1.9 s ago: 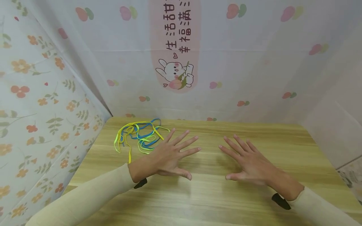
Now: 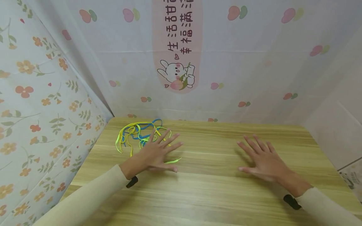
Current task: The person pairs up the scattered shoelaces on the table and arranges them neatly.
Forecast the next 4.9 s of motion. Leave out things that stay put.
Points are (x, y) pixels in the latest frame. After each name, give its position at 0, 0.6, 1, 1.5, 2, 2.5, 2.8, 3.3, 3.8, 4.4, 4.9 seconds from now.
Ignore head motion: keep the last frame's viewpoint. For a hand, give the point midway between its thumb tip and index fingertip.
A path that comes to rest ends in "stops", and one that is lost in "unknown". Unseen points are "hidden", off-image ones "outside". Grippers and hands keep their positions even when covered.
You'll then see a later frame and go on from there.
tangled bunch of colored shoelaces: (140, 134) (140, 134) (140, 134) (140, 134) (140, 134) (140, 134) (140, 134) (140, 134) (143, 136) (143, 136) (148, 143)
yellow shoelace: (125, 131) (125, 131) (125, 131) (125, 131) (125, 131) (125, 131) (125, 131) (125, 131) (127, 132) (129, 132) (135, 136)
left hand: (181, 157) (173, 155) (170, 149) (155, 139) (136, 136) (124, 131) (121, 132) (126, 134) (131, 134) (138, 138) (145, 148)
right hand: (240, 155) (251, 155) (248, 153) (233, 145) (208, 141) (195, 134) (185, 135) (171, 137) (165, 140) (161, 144) (170, 150)

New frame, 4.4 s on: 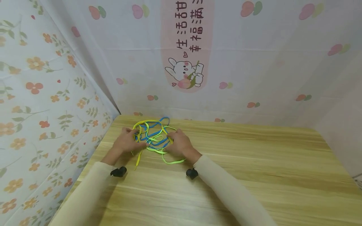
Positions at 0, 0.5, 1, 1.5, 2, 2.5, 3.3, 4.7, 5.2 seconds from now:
tangled bunch of colored shoelaces: (154, 137) (160, 144) (173, 156) (193, 168) (210, 180) (223, 186) stops
yellow shoelace: (148, 121) (152, 127) (166, 134) (186, 143) (205, 153) (218, 157) (217, 157) (217, 157) (222, 161)
yellow shoelace: (137, 131) (144, 136) (159, 145) (180, 153) (200, 163) (211, 167) (205, 165) (205, 166) (200, 166)
left hand: (144, 137) (151, 147) (166, 161) (184, 177) (200, 193) (210, 195) (192, 178) (166, 198) (152, 172)
right hand: (167, 144) (176, 150) (188, 161) (209, 176) (225, 193) (239, 202) (252, 193) (275, 201) (296, 185)

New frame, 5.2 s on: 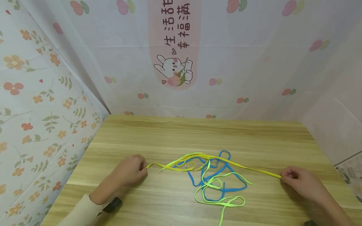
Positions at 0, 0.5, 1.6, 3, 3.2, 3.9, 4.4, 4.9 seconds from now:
yellow shoelace: (214, 157) (218, 158) (220, 158) (222, 158) (223, 159) (219, 158) (218, 153) (218, 146)
left hand: (145, 171) (143, 164) (213, 160) (192, 148) (185, 143) (159, 137) (147, 135) (142, 136)
right hand: (284, 177) (291, 172) (291, 171) (293, 172) (295, 171) (297, 169) (298, 165) (298, 160)

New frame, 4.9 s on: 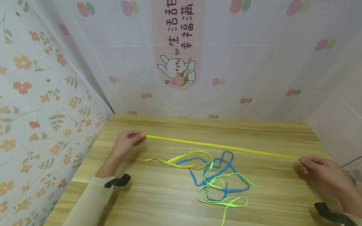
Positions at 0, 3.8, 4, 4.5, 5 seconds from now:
yellow shoelace: (221, 146) (211, 126) stops
left hand: (145, 136) (152, 124) (151, 124) (150, 124) (147, 125)
right hand: (302, 161) (277, 131) stops

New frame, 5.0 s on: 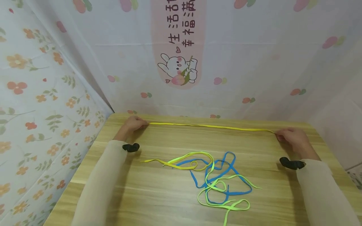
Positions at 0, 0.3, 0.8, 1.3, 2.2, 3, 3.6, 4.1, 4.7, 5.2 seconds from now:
yellow shoelace: (194, 164) (194, 164) (194, 164) (194, 165) (199, 162) (201, 162) (201, 159) (201, 162) (198, 164) (204, 164)
left hand: (148, 125) (144, 132) (146, 154) (148, 167) (168, 170) (164, 170) (164, 165) (164, 160) (156, 154) (150, 149)

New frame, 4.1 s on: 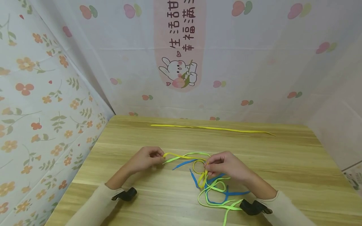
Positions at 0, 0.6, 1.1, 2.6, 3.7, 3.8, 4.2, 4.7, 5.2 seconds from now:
yellow shoelace: (201, 163) (198, 165) (204, 165) (210, 138) (212, 131) (212, 132) stops
left hand: (165, 160) (157, 154) (151, 149) (141, 134) (148, 127) (148, 127) (149, 127) stops
right hand: (208, 169) (238, 155) (263, 149) (288, 140) (282, 135) (280, 134) (276, 134) (276, 134) (274, 136)

